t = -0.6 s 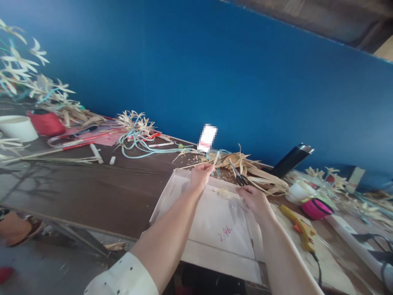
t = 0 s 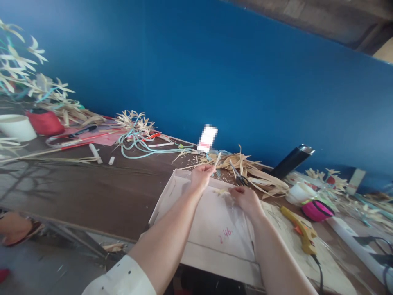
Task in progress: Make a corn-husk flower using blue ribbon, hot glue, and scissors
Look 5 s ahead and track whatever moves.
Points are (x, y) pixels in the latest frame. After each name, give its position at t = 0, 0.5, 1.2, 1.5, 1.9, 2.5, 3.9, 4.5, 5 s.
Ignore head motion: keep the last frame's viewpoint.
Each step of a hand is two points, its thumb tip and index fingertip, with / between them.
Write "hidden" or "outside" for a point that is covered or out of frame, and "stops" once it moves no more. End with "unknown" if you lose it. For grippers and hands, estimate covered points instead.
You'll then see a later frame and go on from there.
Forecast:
small corn-husk flower: (217, 161) (220, 163) (228, 168) (230, 172) (230, 171) (222, 163) stops
corn-husk petal: hidden (234, 182) (233, 170) (242, 166) (238, 172) (227, 165) stops
left hand: (216, 166)/(216, 168) (218, 169)/(217, 169) (228, 173)/(225, 174) (230, 177)/(227, 180) (228, 176)/(225, 178) (222, 169)/(220, 170) stops
right hand: (230, 188)/(231, 193) (238, 179)/(237, 178) (230, 168)/(230, 169) (240, 169)/(241, 169) (239, 172)/(238, 171) (226, 164)/(226, 165) (225, 169)/(225, 169) stops

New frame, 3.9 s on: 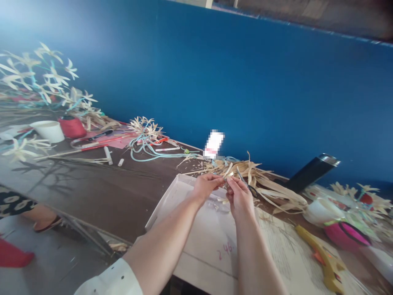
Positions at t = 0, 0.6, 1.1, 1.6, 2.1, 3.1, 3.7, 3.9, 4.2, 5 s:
small corn-husk flower: (227, 174) (228, 174) (228, 173) (228, 172) (223, 170) (225, 171) (217, 164) (209, 158) (206, 159) (204, 157)
yellow hot glue gun: (323, 256) (323, 256) (323, 256) (323, 256) (323, 256) (353, 253) (256, 174) (242, 163) (241, 172) (227, 173)
corn-husk petal: (230, 177) (232, 176) (232, 176) (231, 176) (246, 179) hidden hidden hidden hidden hidden
left hand: (225, 178)/(224, 178) (227, 179)/(225, 179) (228, 178)/(225, 179) (227, 178)/(225, 179) (224, 177)/(222, 178) (226, 180)/(223, 179) (219, 170)/(218, 171) (211, 163)/(209, 165) (208, 162)/(206, 163) (206, 163)/(204, 163)
right hand: (228, 177)/(229, 178) (229, 178)/(230, 177) (229, 177)/(230, 177) (229, 178)/(230, 177) (255, 188)/(251, 184) (346, 266)/(355, 268) (250, 181)/(250, 185) (231, 171)/(232, 170) (228, 180)/(228, 178) (218, 185)/(220, 184)

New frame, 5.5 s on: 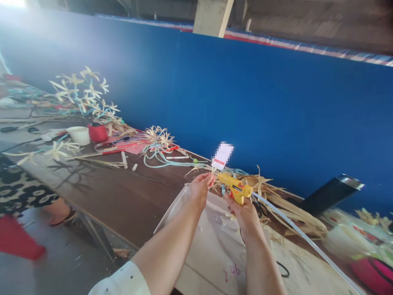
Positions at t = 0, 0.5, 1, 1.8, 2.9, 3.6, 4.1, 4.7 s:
small corn-husk flower: (213, 170) (213, 170) (214, 170) (214, 170) (214, 169) (216, 173) (219, 175) (221, 175)
yellow hot glue gun: (235, 187) (236, 186) (236, 186) (237, 187) (282, 193) (321, 260) (313, 260) (316, 267)
left hand: (215, 173)/(213, 174) (215, 173)/(212, 174) (215, 173)/(213, 174) (216, 173)/(214, 174) (216, 174)/(213, 175) (219, 178)/(216, 177) (221, 179)/(217, 178) (223, 180)/(220, 179)
right hand: (225, 196)/(228, 198) (226, 197)/(228, 199) (226, 196)/(228, 199) (227, 193)/(228, 199) (267, 200)/(271, 205) (309, 259)/(313, 266) (304, 262)/(309, 269) (320, 235)/(320, 236)

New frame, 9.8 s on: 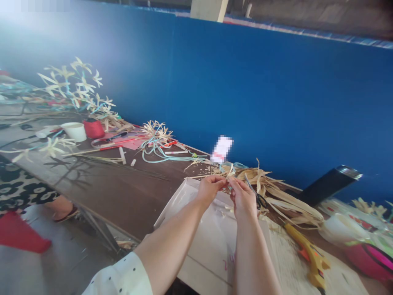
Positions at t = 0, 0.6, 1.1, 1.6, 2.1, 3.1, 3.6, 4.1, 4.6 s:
small corn-husk flower: (230, 173) (232, 174) (233, 174) (230, 174) (228, 172) (222, 170) stops
left hand: (228, 180)/(227, 181) (230, 181)/(229, 182) (230, 182)/(228, 183) (228, 180)/(227, 181) (226, 178)/(226, 178) (222, 176)/(221, 176) stops
right hand: (230, 177)/(230, 178) (233, 177)/(234, 177) (232, 178)/(235, 178) (235, 178)/(238, 175) (231, 179)/(232, 178) (244, 177)/(245, 181) (244, 176)/(248, 172) (250, 203)/(252, 197) (232, 214)/(235, 211)

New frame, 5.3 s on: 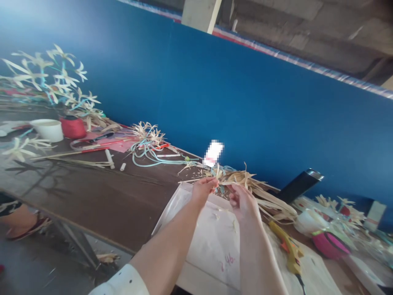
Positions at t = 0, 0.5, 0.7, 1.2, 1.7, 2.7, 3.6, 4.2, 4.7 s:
small corn-husk flower: (218, 174) (221, 176) (222, 176) (221, 176) (218, 176) (224, 178) stops
left hand: (219, 179)/(218, 180) (221, 182)/(220, 182) (221, 182)/(219, 182) (219, 182)/(218, 180) (217, 179)/(216, 179) (223, 183)/(221, 182) (226, 187)/(224, 184) stops
right hand: (233, 183)/(233, 184) (228, 185)/(230, 186) (228, 185)/(231, 185) (229, 184)/(230, 182) (223, 188)/(223, 187) (229, 184)/(229, 184) stops

